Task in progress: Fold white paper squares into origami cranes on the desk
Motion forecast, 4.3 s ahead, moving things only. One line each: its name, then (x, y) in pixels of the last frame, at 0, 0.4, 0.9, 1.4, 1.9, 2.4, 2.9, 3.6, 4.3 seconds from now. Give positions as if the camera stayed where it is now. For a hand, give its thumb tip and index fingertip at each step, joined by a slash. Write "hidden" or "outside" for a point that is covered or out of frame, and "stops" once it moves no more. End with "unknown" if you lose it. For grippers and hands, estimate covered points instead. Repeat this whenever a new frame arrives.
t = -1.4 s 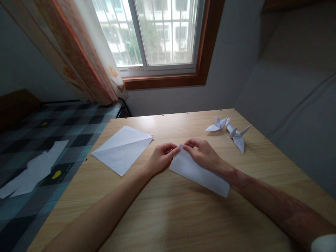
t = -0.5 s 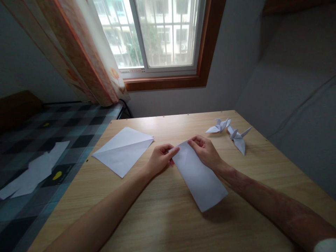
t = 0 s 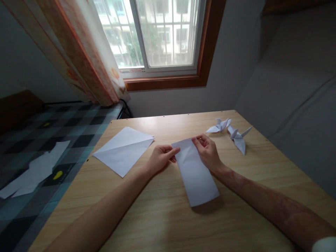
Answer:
white folded paper sheet: (195, 172) (191, 167) (183, 166) (184, 165) (187, 162) (188, 159) (188, 156) (189, 156) (187, 159)
left hand: (183, 149)/(176, 159) (183, 149)/(182, 155) (180, 146)/(180, 151) (180, 147)/(179, 152) (182, 148)/(178, 156) (182, 152)/(180, 157) (183, 157)/(180, 162) (180, 165)/(180, 164) (183, 150)/(181, 156)
right hand: (191, 138)/(194, 143) (194, 137)/(195, 141) (190, 139)/(193, 143) (192, 138)/(193, 142) (194, 136)/(195, 140) (196, 135)/(198, 139) (199, 134)/(200, 138) (201, 133)/(202, 137) (197, 135)/(199, 139)

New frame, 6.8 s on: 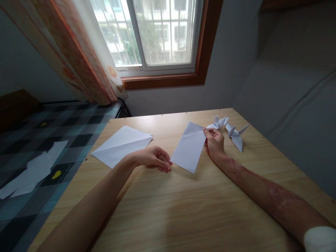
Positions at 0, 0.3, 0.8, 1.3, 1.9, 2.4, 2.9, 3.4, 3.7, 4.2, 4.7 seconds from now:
white folded paper sheet: (189, 147) (186, 153) (186, 166) (178, 167) (177, 161) (181, 147) (179, 149) (180, 157) (182, 161) (183, 165) (184, 165)
left hand: (171, 168)/(171, 167) (176, 153)/(173, 158) (178, 145)/(175, 151) (174, 140)/(172, 144) (168, 134)/(166, 141) (173, 139)/(173, 141) (171, 150)/(175, 151) (168, 169)/(177, 164) (175, 164)/(180, 157) (179, 157)/(179, 144) (179, 156)/(178, 144)
right hand: (202, 128)/(206, 132) (197, 131)/(199, 135) (190, 136)/(190, 141) (187, 139)/(188, 144) (183, 147)/(183, 148) (188, 138)/(190, 140) (191, 148)/(188, 149) (196, 144)/(190, 141) (192, 146)/(186, 140) (192, 147)/(186, 140) (190, 146)/(185, 143)

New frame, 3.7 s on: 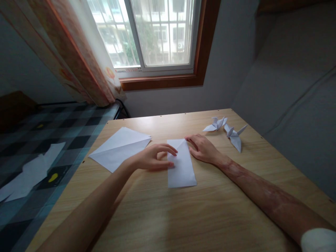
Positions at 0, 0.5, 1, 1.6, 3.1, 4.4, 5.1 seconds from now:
white folded paper sheet: (181, 163) (182, 166) (183, 167) (183, 168) (187, 162) (181, 145) (180, 149)
left hand: (174, 166)/(178, 159) (177, 158)/(177, 146) (177, 158)/(177, 146) (178, 159)/(174, 146) (180, 178)/(174, 168) (172, 152)/(172, 156) (172, 150)/(170, 158)
right hand: (190, 147)/(185, 141) (190, 148)/(184, 141) (189, 148)/(183, 144) (189, 150)/(182, 145) (189, 148)/(185, 146) (197, 142)/(191, 145) (186, 153)/(186, 151)

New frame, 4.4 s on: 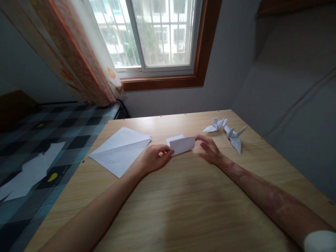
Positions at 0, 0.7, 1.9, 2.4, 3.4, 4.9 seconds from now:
white folded paper sheet: (181, 146) (180, 149) (177, 154) (177, 152) (181, 150) (181, 151)
left hand: (172, 153)/(171, 157) (172, 150)/(170, 159) (169, 155)/(170, 140) (172, 145)/(168, 139) (172, 148)/(178, 149) (173, 145)/(172, 153)
right hand: (197, 143)/(191, 146) (186, 154)/(185, 151) (185, 157)/(186, 156) (185, 155)/(186, 155) (186, 147)/(189, 148) (188, 143)/(191, 147)

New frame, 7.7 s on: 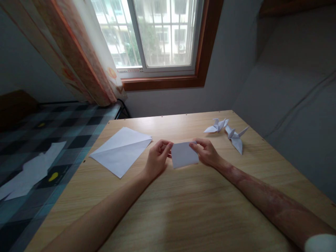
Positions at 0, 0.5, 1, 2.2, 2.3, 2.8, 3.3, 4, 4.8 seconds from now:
white folded paper sheet: (184, 155) (186, 153) (189, 151) (186, 154) (186, 154) (183, 163) (187, 153) (187, 150) (187, 149)
left hand: (174, 144)/(172, 147) (177, 148)/(176, 142) (180, 155)/(178, 139) (176, 146)/(175, 151) (176, 146)/(175, 151) (179, 148)/(174, 157) (179, 152)/(174, 149) (180, 152)/(176, 148) (178, 148)/(175, 151)
right hand: (190, 143)/(194, 152) (191, 142)/(195, 150) (193, 140)/(194, 148) (191, 142)/(195, 152) (191, 143)/(196, 152) (183, 153)/(185, 156) (188, 143)/(188, 149) (191, 140)/(191, 145) (192, 140)/(191, 146)

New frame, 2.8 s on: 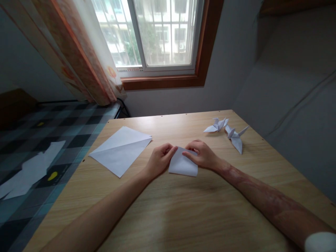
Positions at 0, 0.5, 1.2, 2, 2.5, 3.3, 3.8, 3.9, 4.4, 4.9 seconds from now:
white folded paper sheet: (183, 162) (186, 153) (187, 149) (186, 148) (182, 148) (184, 153) (186, 156) (186, 156) (179, 156) (180, 154)
left hand: (179, 148)/(173, 157) (179, 151)/(174, 148) (180, 151)/(176, 148) (178, 147)/(174, 151) (171, 141)/(166, 140) (173, 142)/(173, 147) (175, 144)/(174, 149) (176, 145)/(176, 150) (174, 143)/(172, 151) (174, 142)/(170, 150)
right hand: (183, 153)/(185, 155) (188, 143)/(187, 148) (191, 140)/(190, 145) (191, 139)/(191, 145) (189, 143)/(190, 149) (190, 142)/(189, 148) (191, 141)/(190, 147) (192, 140)/(191, 146) (189, 142)/(193, 153) (189, 141)/(194, 151)

